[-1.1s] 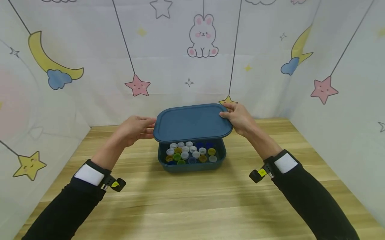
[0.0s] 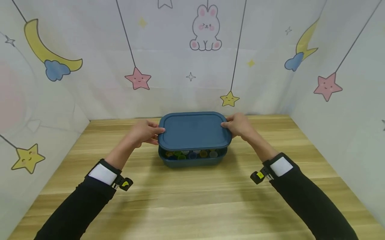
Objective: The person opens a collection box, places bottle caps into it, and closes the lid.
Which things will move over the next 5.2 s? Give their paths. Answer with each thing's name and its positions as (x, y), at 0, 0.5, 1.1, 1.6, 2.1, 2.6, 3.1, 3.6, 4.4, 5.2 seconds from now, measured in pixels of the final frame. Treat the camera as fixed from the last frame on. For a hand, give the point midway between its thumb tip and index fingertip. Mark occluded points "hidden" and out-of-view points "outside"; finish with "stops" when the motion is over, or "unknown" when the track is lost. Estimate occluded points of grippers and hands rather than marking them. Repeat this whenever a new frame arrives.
blue plastic lid: (194, 131) (192, 138) (193, 141) stops
left hand: (162, 130) (160, 136) (161, 139) (161, 140) (162, 143) (161, 144) (161, 144) (161, 137) (164, 130) (162, 130)
right hand: (218, 123) (215, 131) (216, 134) (216, 135) (216, 135) (216, 136) (215, 138) (215, 138) (211, 125) (214, 127)

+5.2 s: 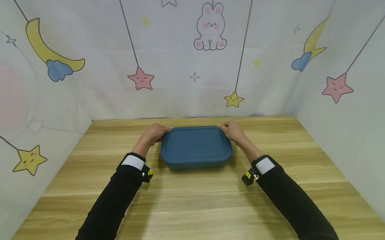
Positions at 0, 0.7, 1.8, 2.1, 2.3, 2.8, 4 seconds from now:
left hand: (165, 131) (163, 132) (165, 149) (166, 149) (165, 146) (162, 138) unknown
right hand: (218, 129) (219, 131) (221, 146) (221, 146) (220, 144) (221, 137) unknown

